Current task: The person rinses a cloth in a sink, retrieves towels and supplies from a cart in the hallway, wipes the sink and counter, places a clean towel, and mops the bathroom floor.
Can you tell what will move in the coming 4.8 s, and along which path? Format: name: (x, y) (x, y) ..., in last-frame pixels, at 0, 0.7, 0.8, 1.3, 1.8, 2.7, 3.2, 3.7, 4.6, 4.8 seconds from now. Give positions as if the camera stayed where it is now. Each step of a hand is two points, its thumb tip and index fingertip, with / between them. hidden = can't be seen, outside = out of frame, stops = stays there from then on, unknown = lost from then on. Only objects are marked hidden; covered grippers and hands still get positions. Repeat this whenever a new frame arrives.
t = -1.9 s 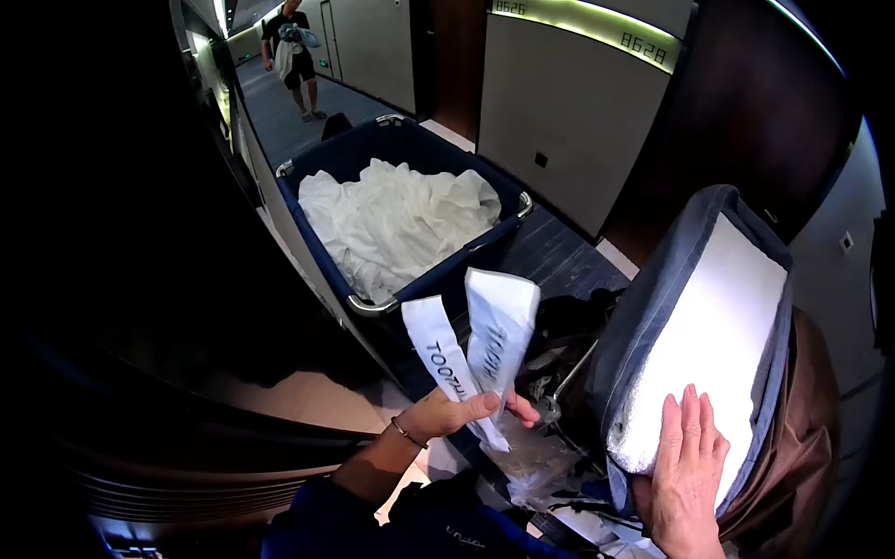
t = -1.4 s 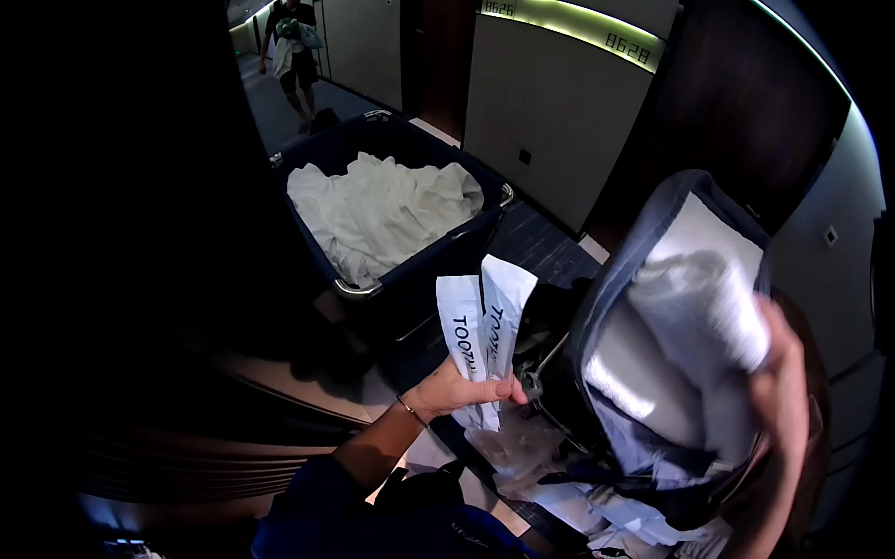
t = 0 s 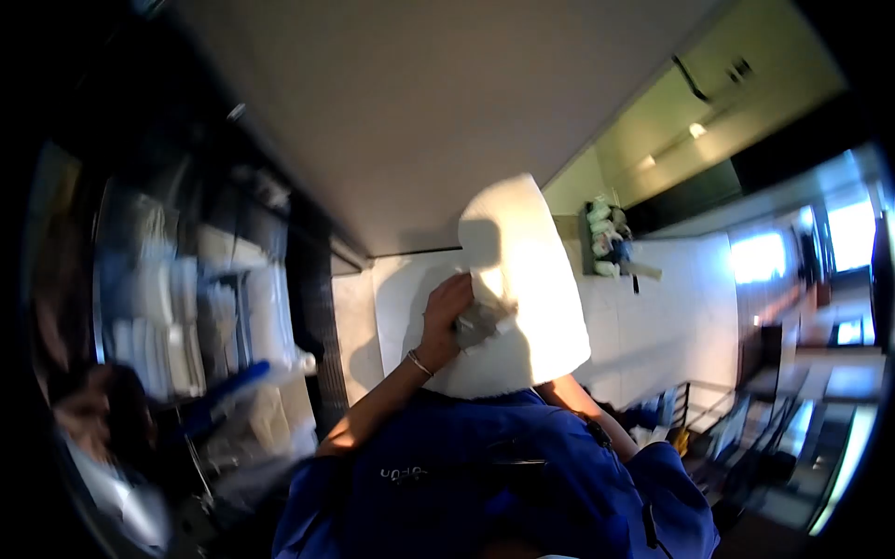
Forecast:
white toothbrush packets: (482, 314) (644, 235) (650, 231) (653, 165) (646, 109) outside outside outside outside outside
large white bath towel: (517, 293) (652, 270) (661, 262) (661, 201) (648, 134) (601, 19) outside outside outside outside
left hand: (478, 321)/(475, 295) (649, 260)/(642, 255) (656, 255)/(647, 255) (662, 184)/(656, 186) (662, 124)/(636, 122) (599, 2)/(595, 7) outside outside outside outside
right hand: (501, 339)/(497, 304) (663, 285)/(655, 270) (674, 269)/(665, 258) (686, 210)/(665, 201) (658, 134)/(648, 123) (606, 22)/(601, 27) outside outside outside outside

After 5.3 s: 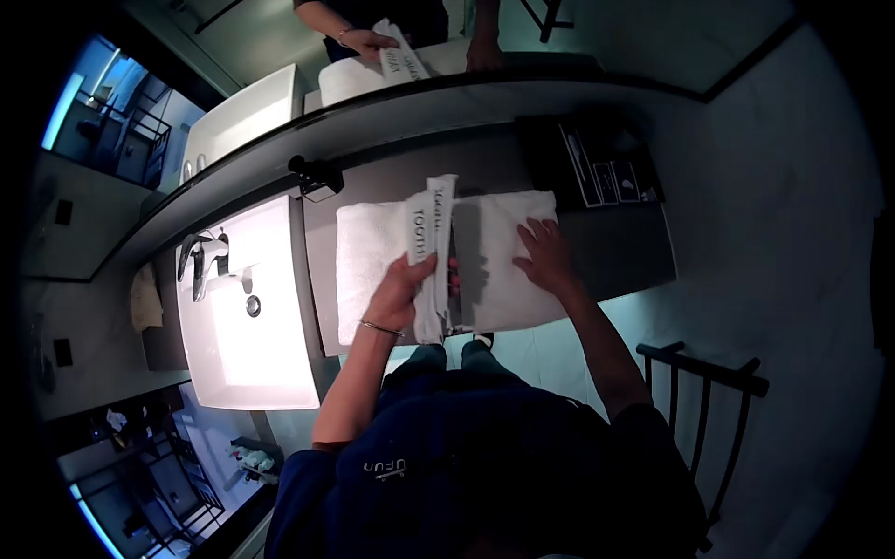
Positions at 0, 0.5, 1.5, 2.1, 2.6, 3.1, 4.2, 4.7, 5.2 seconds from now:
white toothbrush packets: (431, 252) (483, 250) (541, 174) (551, 167) stops
large white bath towel: (454, 266) (451, 264) (451, 264) (451, 264) (452, 265) (411, 271) (420, 169) stops
left hand: (434, 257)/(443, 251) (468, 263)/(483, 257) (454, 253)/(447, 236) (336, 284)/(323, 278) (362, 295)/(361, 297) (389, 298)/(394, 298) (383, 240)/(354, 212) (374, 376)/(343, 375) (368, 428)/(371, 435)
right hand: (520, 249)/(525, 222) (502, 231)/(496, 229) (545, 180)/(545, 177) (566, 240)/(570, 236) (548, 254)/(556, 239) (406, 357)/(391, 320) (474, 271)/(474, 258) (453, 256)/(452, 244) (328, 218)/(324, 216)

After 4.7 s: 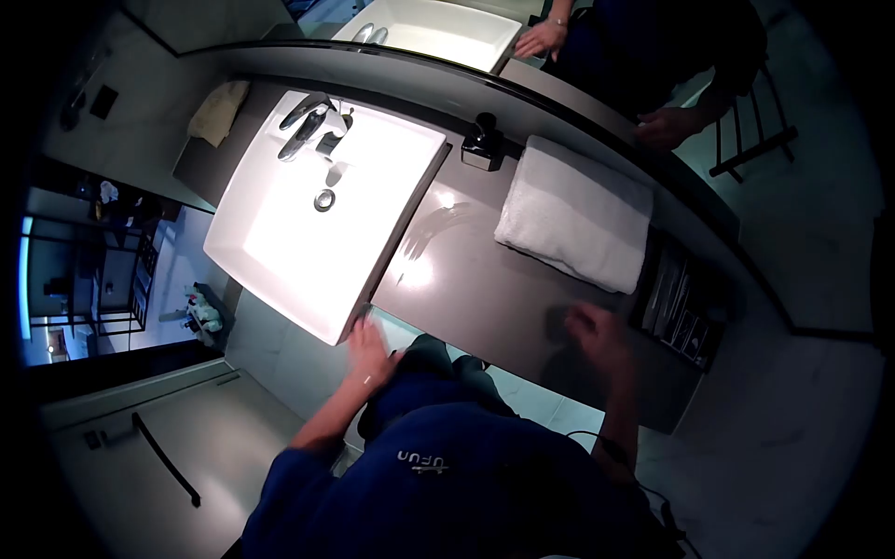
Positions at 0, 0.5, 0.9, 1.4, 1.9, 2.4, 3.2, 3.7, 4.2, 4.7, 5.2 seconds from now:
large white bath towel: (576, 214) (576, 214) (576, 214) (576, 214) (576, 214) (576, 214) (576, 214) (576, 214) (569, 218) (564, 227) (526, 354)
left hand: (403, 354)/(373, 333) (354, 387)/(350, 393) (341, 368)/(335, 373) (371, 338)/(366, 333) (320, 164)/(295, 140) (302, 151)/(297, 138) (336, 199)/(334, 192) (395, 251)/(384, 238) (560, 211)/(574, 188) (533, 276)/(529, 279) (528, 322)/(547, 311)
right hand: (568, 321)/(571, 308) (468, 187)/(463, 182) (387, 353)/(382, 356) (377, 335)/(367, 343) (486, 266)/(479, 260) (453, 312)/(452, 304) (464, 309)/(464, 299) (551, 254)/(547, 240) (613, 213)/(629, 202) (584, 292)/(583, 287) (586, 368)/(621, 340)

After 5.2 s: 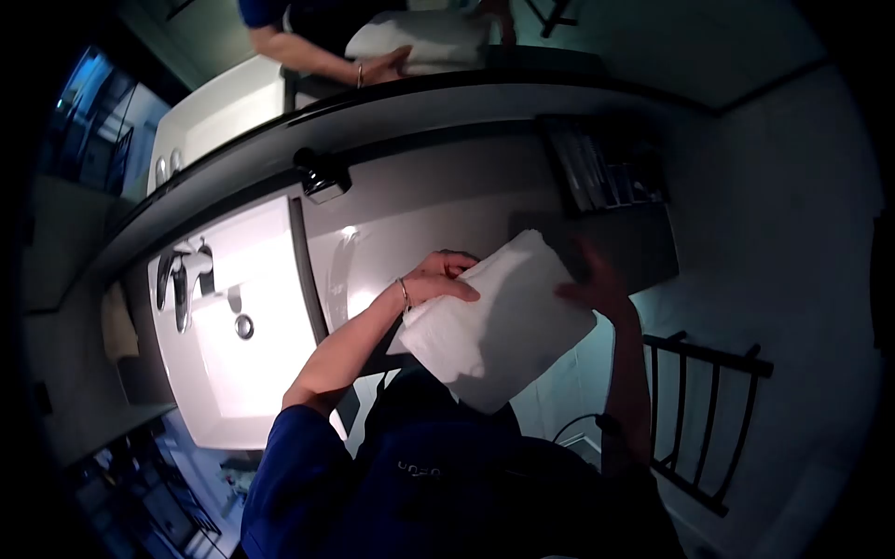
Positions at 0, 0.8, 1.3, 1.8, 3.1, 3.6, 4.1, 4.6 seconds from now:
large white bath towel: (496, 319) (555, 464) hidden hidden hidden hidden hidden hidden
blue flat mop: hidden hidden hidden hidden hidden outside (652, 517) (652, 522)
left hand: (472, 296)/(482, 271) (545, 464)/(541, 446) unknown
right hand: (555, 294)/(567, 244) (610, 502)/(591, 488) unknown

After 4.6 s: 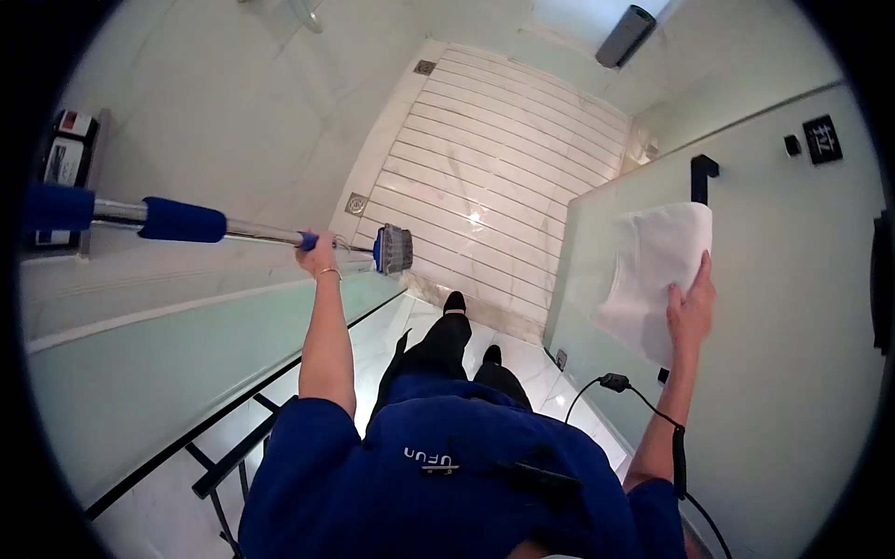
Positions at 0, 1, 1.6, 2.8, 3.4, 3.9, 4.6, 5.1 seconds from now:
blue flat mop: (301, 240) (403, 518) outside outside outside outside outside outside
frosted glass shower door: (692, 307) (683, 281) (643, 284) stops
left hand: (321, 233)/(309, 235) (420, 480)/(416, 487) outside outside outside outside outside outside
right hand: (678, 290)/(708, 255) (672, 274)/(708, 235) (581, 426)/(572, 407) outside/(446, 558) (486, 524)/(486, 520) (550, 544)/(551, 540) (623, 522)/(622, 524) (634, 541)/(635, 541)

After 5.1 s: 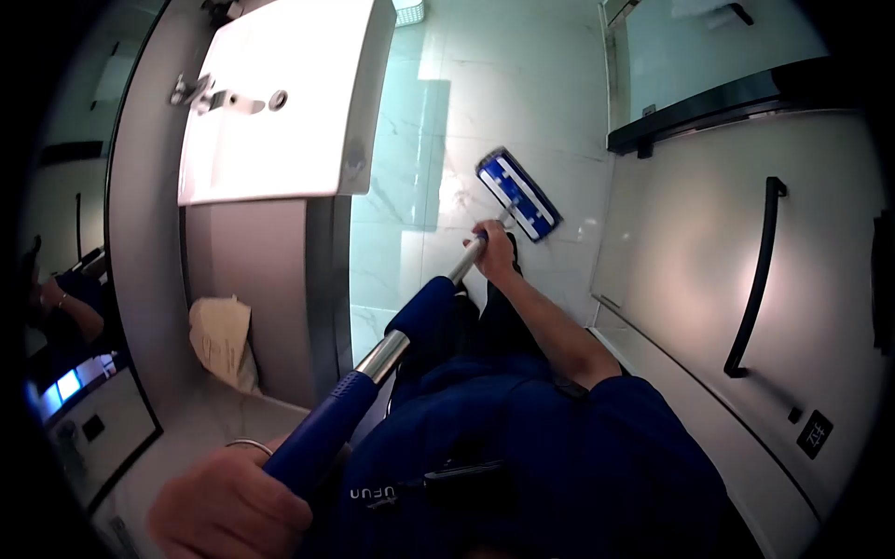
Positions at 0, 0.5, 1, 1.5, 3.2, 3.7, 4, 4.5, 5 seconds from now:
blue flat mop: (468, 260) (446, 386) (530, 447) (442, 516) (494, 405) (476, 397) (468, 394) (504, 466) (419, 412)
frosted glass door with long black handle: (741, 273) (741, 273) (741, 273) (741, 273) (649, 129) (620, 144) (604, 152) (620, 224) hidden
left hand: outside outside outside outside (367, 421)/(358, 408) unknown
right hand: (469, 240)/(478, 231) (435, 334)/(431, 326) (518, 371)/(517, 368) (429, 439)/(430, 431) (626, 330)/(666, 313) unknown

